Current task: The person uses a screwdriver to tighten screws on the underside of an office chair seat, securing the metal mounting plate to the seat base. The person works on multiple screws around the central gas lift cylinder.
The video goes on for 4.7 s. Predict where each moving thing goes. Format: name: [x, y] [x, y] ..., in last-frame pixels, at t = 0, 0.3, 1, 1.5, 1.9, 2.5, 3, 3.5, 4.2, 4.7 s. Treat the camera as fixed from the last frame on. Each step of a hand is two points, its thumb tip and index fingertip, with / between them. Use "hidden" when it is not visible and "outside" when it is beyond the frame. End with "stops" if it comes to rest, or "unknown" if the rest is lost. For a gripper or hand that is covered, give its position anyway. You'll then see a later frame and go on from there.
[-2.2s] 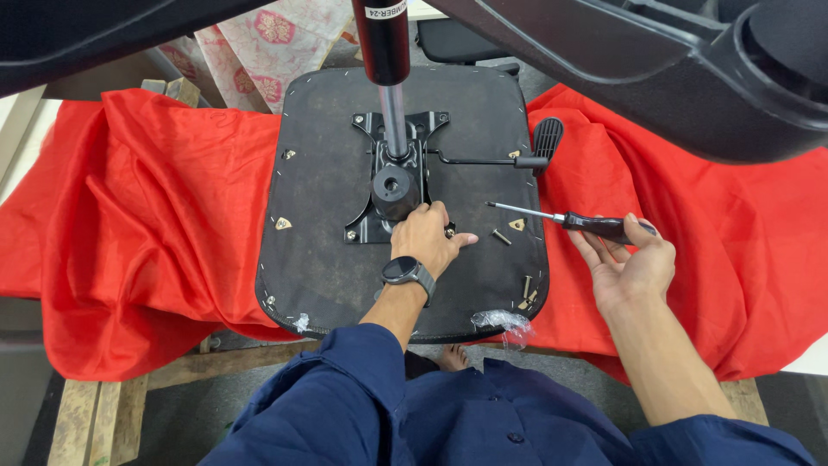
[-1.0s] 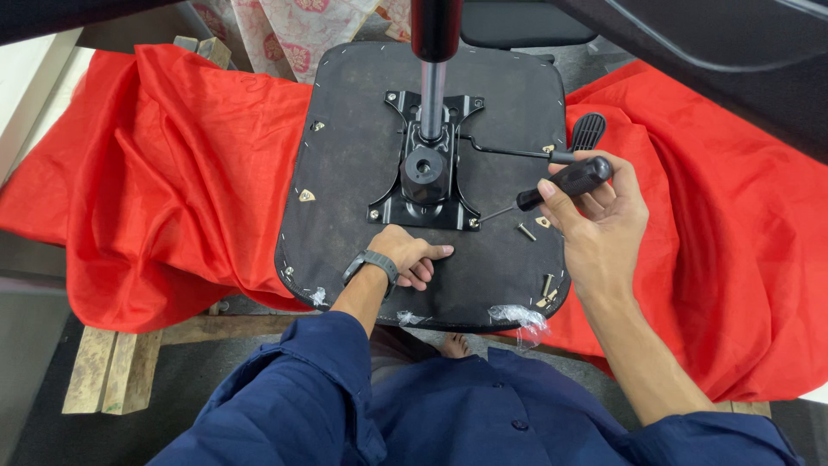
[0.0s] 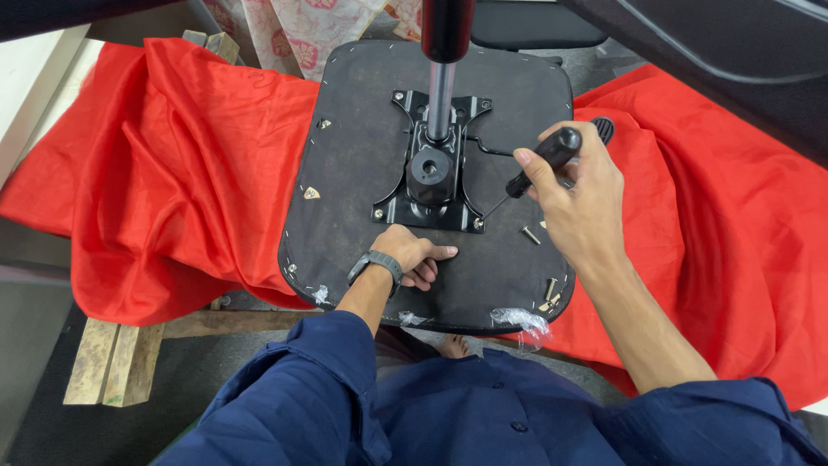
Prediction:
black-handled screwdriver: [532, 173] [539, 174] [526, 176] [528, 175] [522, 179] [523, 183] [518, 187] [521, 186] [524, 189] [517, 185]
right hand: [521, 156]/[544, 147] [542, 162]/[575, 114] [518, 162]/[536, 126] [527, 165]/[544, 121] [525, 167]/[537, 124] [520, 165]/[545, 135] [512, 171]/[539, 155] [516, 174]/[537, 145] [515, 165]/[535, 159] [509, 172]/[526, 143]

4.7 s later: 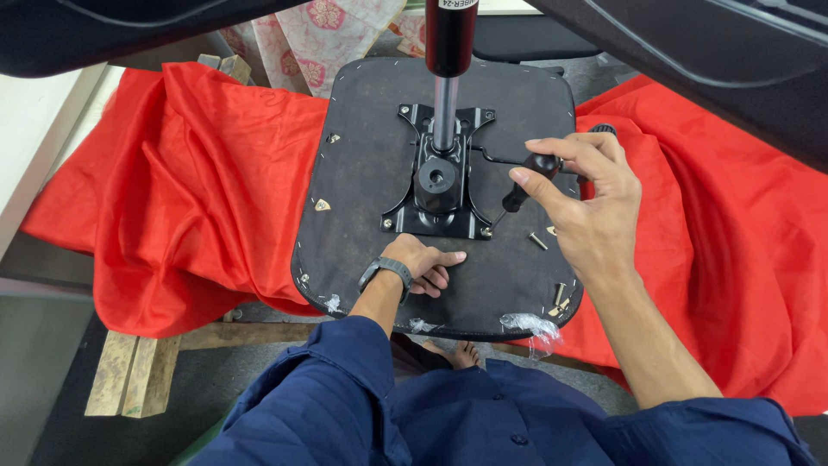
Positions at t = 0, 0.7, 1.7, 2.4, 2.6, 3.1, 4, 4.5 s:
black-handled screwdriver: [523, 192] [519, 185] [520, 191] [522, 179] [522, 177] [519, 174] [509, 176] [508, 178]
right hand: [514, 178]/[530, 150] [521, 176]/[525, 138] [512, 185]/[523, 152] [517, 177]/[526, 136] [512, 173]/[524, 131] [511, 171]/[537, 125] [502, 173]/[521, 121] [507, 172]/[520, 116]

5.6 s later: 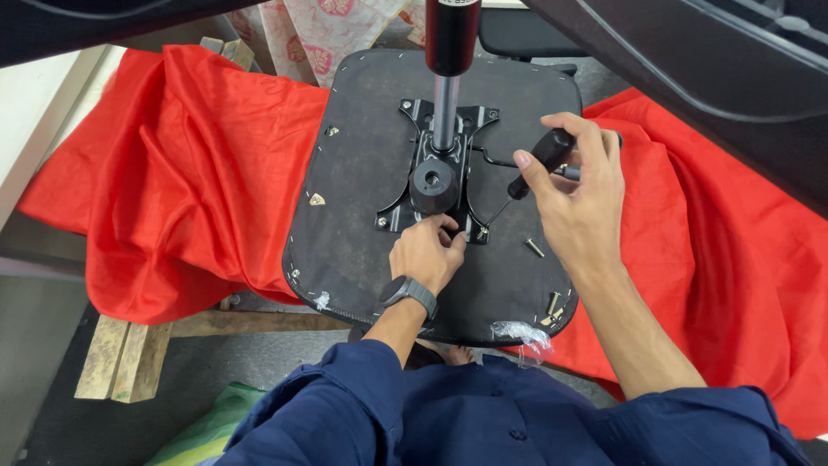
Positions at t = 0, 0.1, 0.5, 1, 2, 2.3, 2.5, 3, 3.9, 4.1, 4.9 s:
black-handled screwdriver: [530, 175] [531, 176] [532, 175] [511, 182] [558, 192] [554, 193] [564, 196] [583, 212] [547, 201] [549, 198] [535, 191]
left hand: [462, 238]/[452, 228] [470, 238]/[459, 218] [489, 236]/[486, 223] [485, 239]/[483, 220] [464, 257]/[452, 254] [455, 260]/[430, 277] [456, 261]/[425, 286] [455, 262]/[430, 280] stops
right hand: [521, 160]/[546, 124] [526, 159]/[544, 123] [519, 164]/[543, 124] [497, 172]/[515, 131] [572, 169]/[603, 147] [571, 170]/[599, 148] [589, 170]/[614, 154] [624, 194]/[642, 187] [556, 196]/[576, 162] [560, 188]/[584, 168] [550, 183]/[580, 141]

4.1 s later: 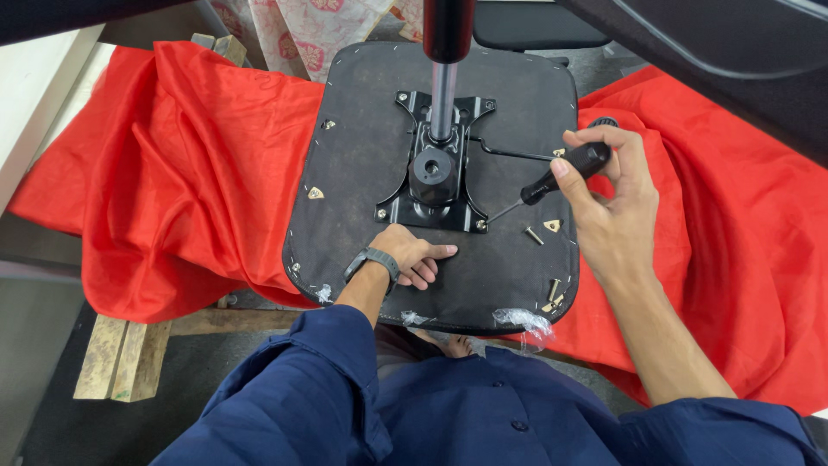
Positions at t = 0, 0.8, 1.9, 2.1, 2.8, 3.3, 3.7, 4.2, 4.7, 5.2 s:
black-handled screwdriver: [550, 183] [536, 176] [529, 152] [516, 170] [548, 175] [542, 175] [539, 173] [546, 173] [544, 177] [550, 184]
right hand: [561, 172]/[584, 151] [552, 166]/[580, 124] [527, 133]/[542, 91] [513, 154]/[526, 118] [556, 157]/[582, 123] [546, 162]/[569, 125] [539, 152]/[583, 124] [556, 163]/[575, 114] [561, 174]/[575, 118] [555, 170]/[583, 136]

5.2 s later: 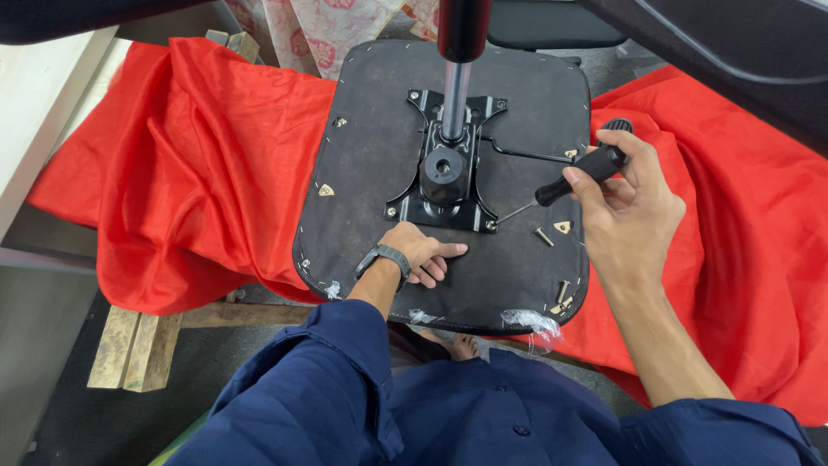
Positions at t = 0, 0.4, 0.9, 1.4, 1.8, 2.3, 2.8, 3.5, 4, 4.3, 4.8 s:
black-handled screwdriver: [564, 185] [562, 184] [561, 187] [556, 180] [550, 175] [552, 181] [538, 173] [527, 179] [515, 181] [514, 178] [518, 174]
right hand: [569, 170]/[599, 136] [570, 174]/[591, 134] [566, 175]/[586, 145] [561, 156]/[589, 131] [557, 152]/[580, 112] [547, 158]/[577, 130] [543, 167]/[556, 120] [533, 166]/[537, 139] [507, 165]/[525, 134] [514, 164]/[524, 125] [508, 155]/[527, 124]

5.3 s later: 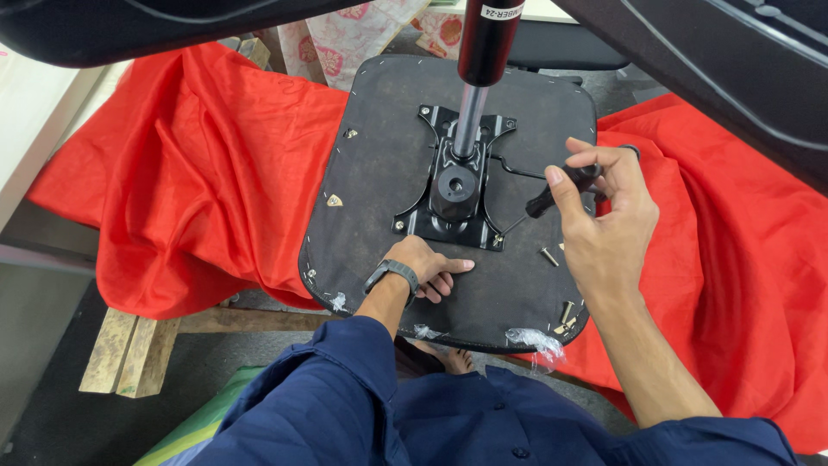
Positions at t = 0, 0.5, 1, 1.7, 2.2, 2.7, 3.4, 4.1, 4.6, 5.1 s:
black-handled screwdriver: [550, 197] [542, 191] [541, 194] [542, 194] [542, 189] [546, 190] [558, 189] [550, 179] [579, 186] [572, 192]
right hand: [549, 168]/[573, 165] [555, 175]/[567, 143] [540, 178]/[556, 153] [544, 170]/[572, 151] [556, 170]/[568, 139] [542, 175]/[567, 140] [560, 158]/[592, 142] [554, 163]/[581, 120] [595, 168]/[632, 136] [584, 175]/[617, 143]

